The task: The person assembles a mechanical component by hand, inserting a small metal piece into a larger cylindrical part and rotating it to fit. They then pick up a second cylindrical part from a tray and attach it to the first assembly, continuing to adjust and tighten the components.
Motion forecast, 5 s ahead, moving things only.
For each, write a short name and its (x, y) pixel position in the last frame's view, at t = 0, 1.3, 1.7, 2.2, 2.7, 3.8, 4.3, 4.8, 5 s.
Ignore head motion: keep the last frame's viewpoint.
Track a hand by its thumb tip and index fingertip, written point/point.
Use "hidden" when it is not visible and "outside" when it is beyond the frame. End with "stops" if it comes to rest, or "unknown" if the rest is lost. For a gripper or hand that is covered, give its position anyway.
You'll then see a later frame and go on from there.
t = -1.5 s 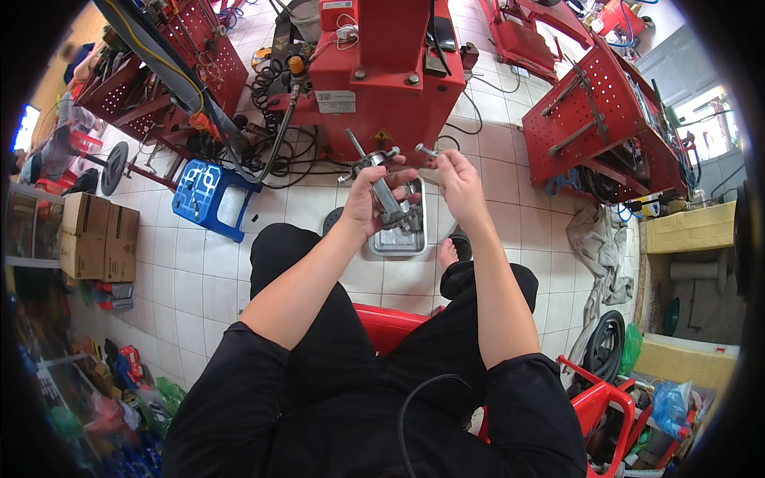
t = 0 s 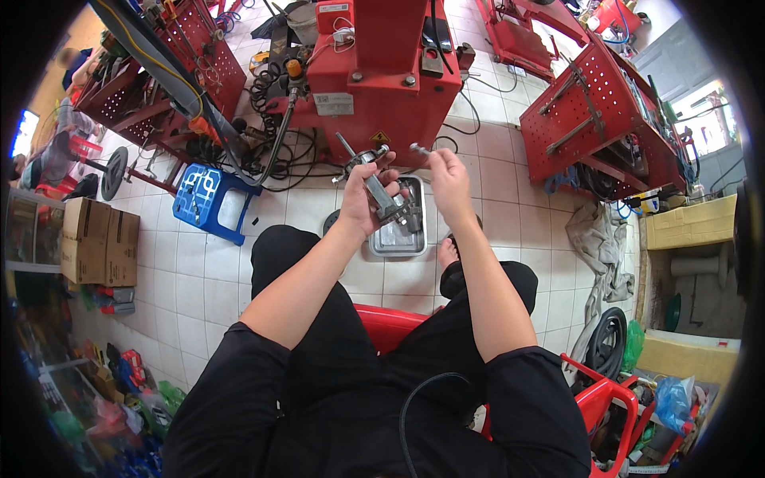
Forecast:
metal cylindrical puller assembly: (377, 185) (375, 183) (376, 183) (382, 185) (385, 189) (394, 191) (398, 192) (395, 190) (392, 189)
small silver bolt: (421, 149) (426, 147) (420, 151) (404, 167) (406, 172) (444, 174) (434, 182) hidden hidden
left hand: (372, 164)/(391, 156) (370, 162)/(386, 156) (374, 162)/(386, 155) (386, 165)/(391, 158) (395, 173)/(396, 161) (404, 176)/(403, 175) (415, 195)/(412, 179) (412, 195)/(409, 185) (409, 189)/(405, 183)
right hand: (433, 155)/(426, 165) (434, 155)/(430, 162) (431, 157)/(429, 164) (416, 168)/(416, 169) (414, 173)/(415, 169) (448, 160)/(438, 165) (435, 171)/(426, 173) (423, 175)/(414, 174) (419, 171)/(409, 172)

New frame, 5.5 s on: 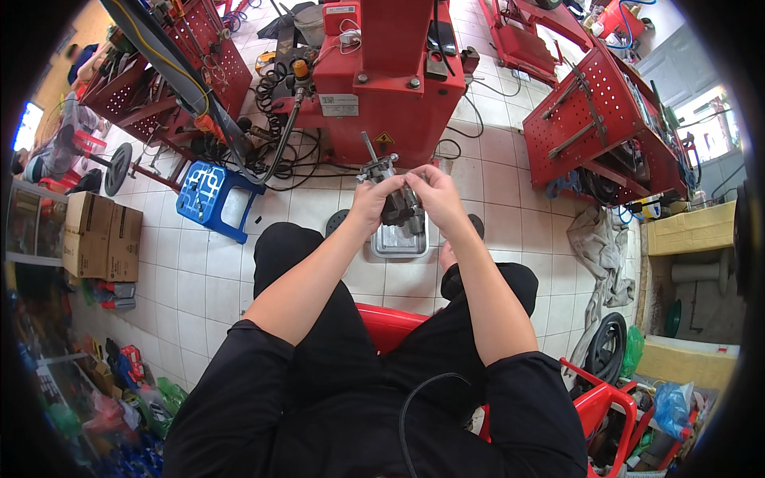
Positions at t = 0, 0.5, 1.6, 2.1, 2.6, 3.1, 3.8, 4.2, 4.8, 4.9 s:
metal cylindrical puller assembly: (391, 192) (398, 188) (412, 175) (410, 179) (408, 181) (406, 183) (403, 187) stops
right hand: (408, 175)/(404, 180) (416, 175)/(410, 181) (426, 167)/(420, 168) (421, 171)/(418, 172) (418, 170)/(414, 173) (417, 173)/(416, 178) (421, 180)/(419, 174) (416, 177)/(416, 170) (413, 183)/(415, 173) (412, 183)/(415, 173)

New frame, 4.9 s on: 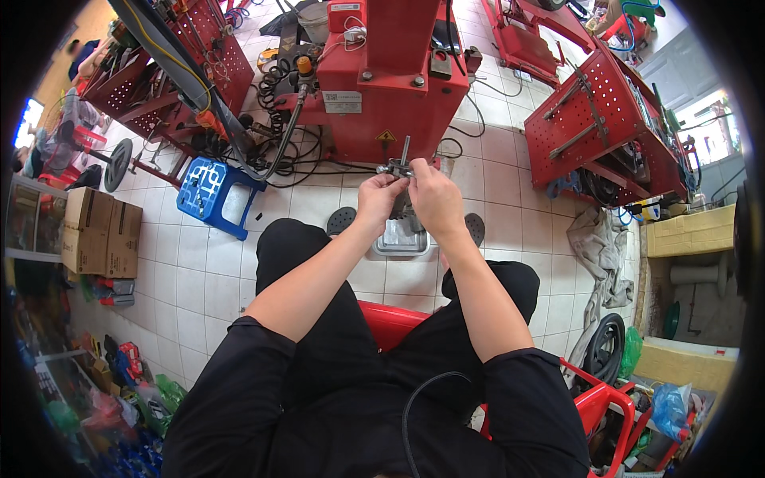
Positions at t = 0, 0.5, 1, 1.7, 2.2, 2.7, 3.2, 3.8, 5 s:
right hand: (415, 181)/(419, 171) (411, 177)/(419, 175) (411, 183)/(417, 177) (412, 184)/(420, 182) (413, 177)/(425, 186) (411, 179)/(423, 184) (415, 174)/(425, 194) (413, 182)/(423, 182) (412, 183)/(425, 187)

